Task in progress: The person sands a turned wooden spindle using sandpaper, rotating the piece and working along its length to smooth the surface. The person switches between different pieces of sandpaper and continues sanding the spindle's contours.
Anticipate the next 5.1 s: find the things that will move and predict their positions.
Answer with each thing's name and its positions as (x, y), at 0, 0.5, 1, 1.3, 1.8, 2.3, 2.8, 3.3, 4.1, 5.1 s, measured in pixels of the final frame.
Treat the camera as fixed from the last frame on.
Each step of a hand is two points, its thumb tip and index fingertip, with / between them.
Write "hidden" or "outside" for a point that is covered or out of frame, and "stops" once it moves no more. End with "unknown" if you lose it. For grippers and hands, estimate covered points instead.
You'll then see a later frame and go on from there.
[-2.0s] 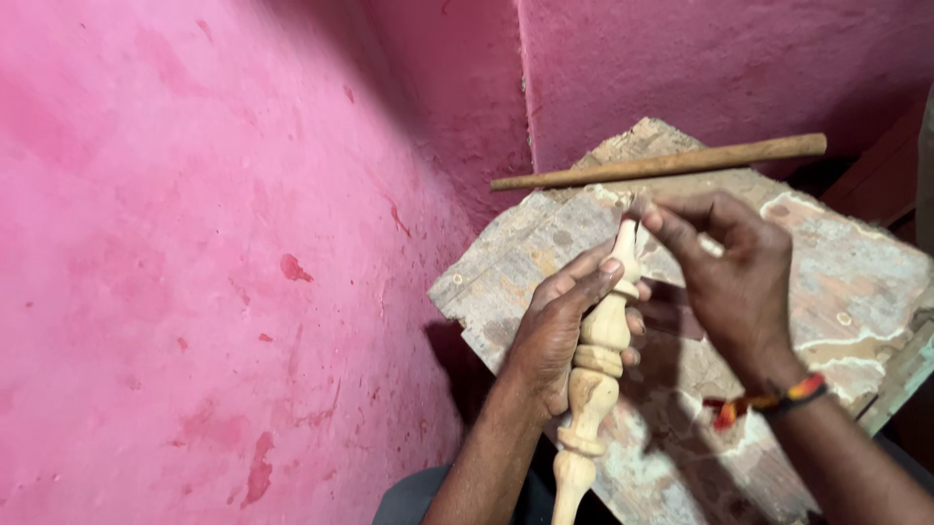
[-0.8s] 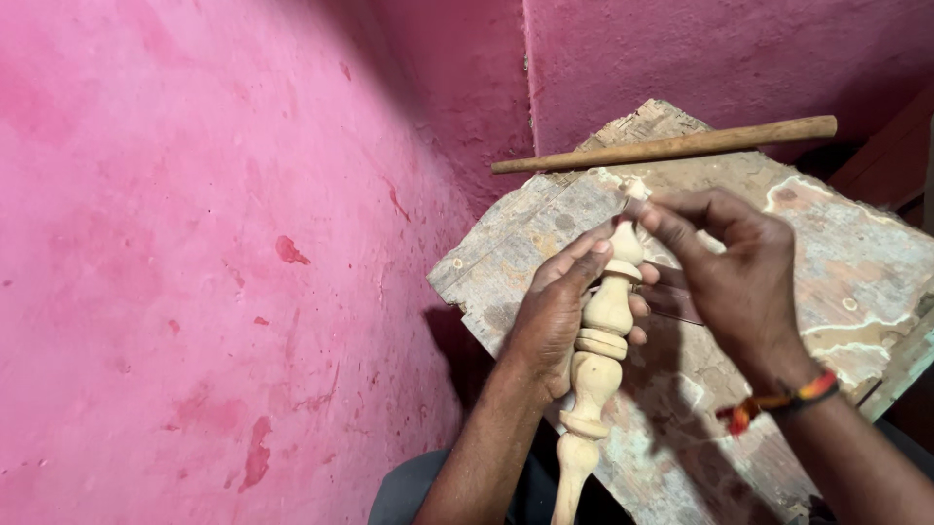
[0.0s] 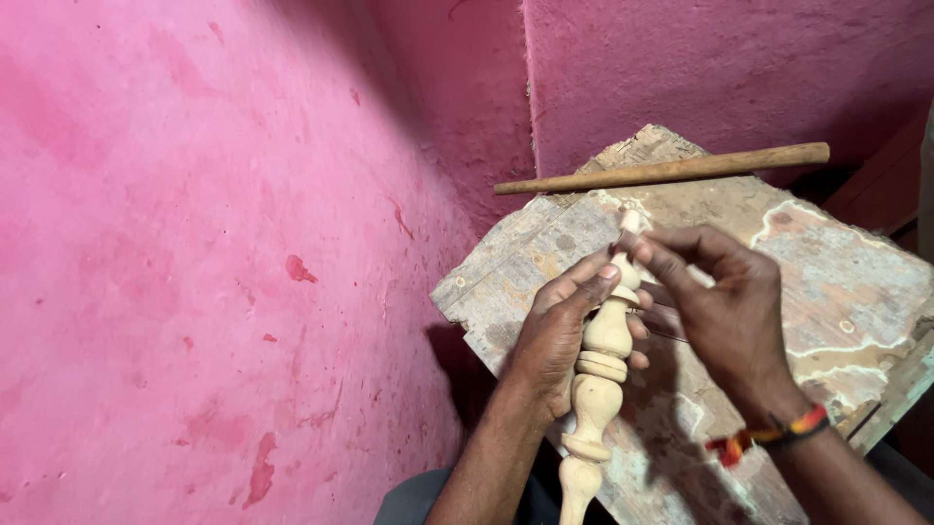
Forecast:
small folded sandpaper piece: (628, 244) (636, 214) (624, 245) (625, 245) (642, 214) (625, 229) (627, 240) (641, 212) (626, 246) (635, 229)

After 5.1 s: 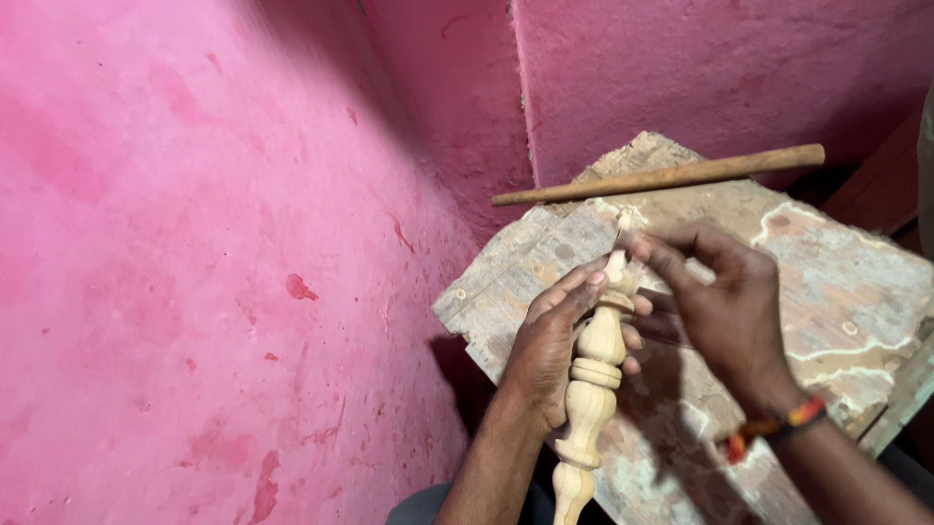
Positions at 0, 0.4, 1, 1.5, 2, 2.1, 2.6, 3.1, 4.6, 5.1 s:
small folded sandpaper piece: (625, 241) (636, 224) (629, 227) (614, 270) (628, 246) (615, 271) (628, 246) (628, 242) (620, 271) (621, 280)
left hand: (596, 277)/(626, 262) (597, 283)/(620, 264) (592, 285)/(617, 262) (596, 286)/(620, 266) (600, 287)/(621, 260) (600, 285)/(623, 262) (597, 287)/(621, 262) (590, 291)/(623, 271) (598, 299)/(620, 277) (596, 299)/(623, 279)
right hand: (639, 250)/(637, 243) (648, 250)/(645, 244) (644, 260)/(640, 250) (635, 267)/(632, 258) (640, 262)/(636, 252) (640, 263)/(635, 255) (645, 266)/(639, 257) (640, 267)/(635, 263) (641, 276)/(638, 265) (641, 275)/(637, 265)

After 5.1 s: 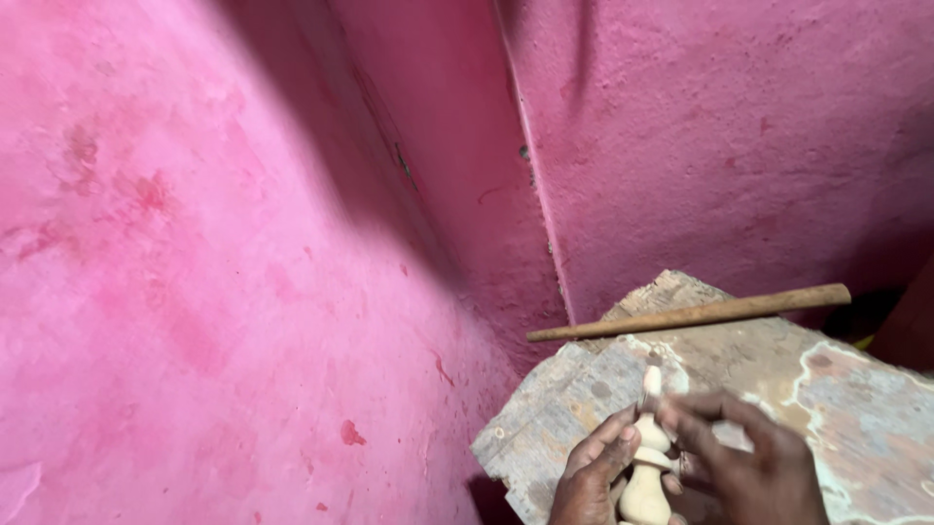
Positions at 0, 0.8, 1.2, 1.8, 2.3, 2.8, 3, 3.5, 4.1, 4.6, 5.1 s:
small folded sandpaper piece: (651, 404) (654, 374) (651, 399) (649, 390) (649, 374) (641, 407) (645, 397) (654, 369) (653, 370) (649, 384) (638, 407)

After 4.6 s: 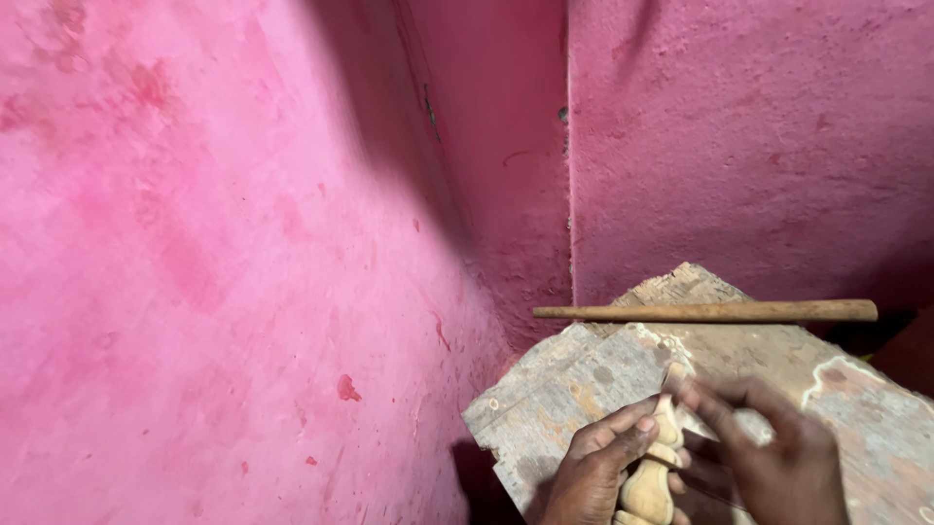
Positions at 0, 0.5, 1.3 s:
small folded sandpaper piece: (673, 384) (657, 405) (666, 378)

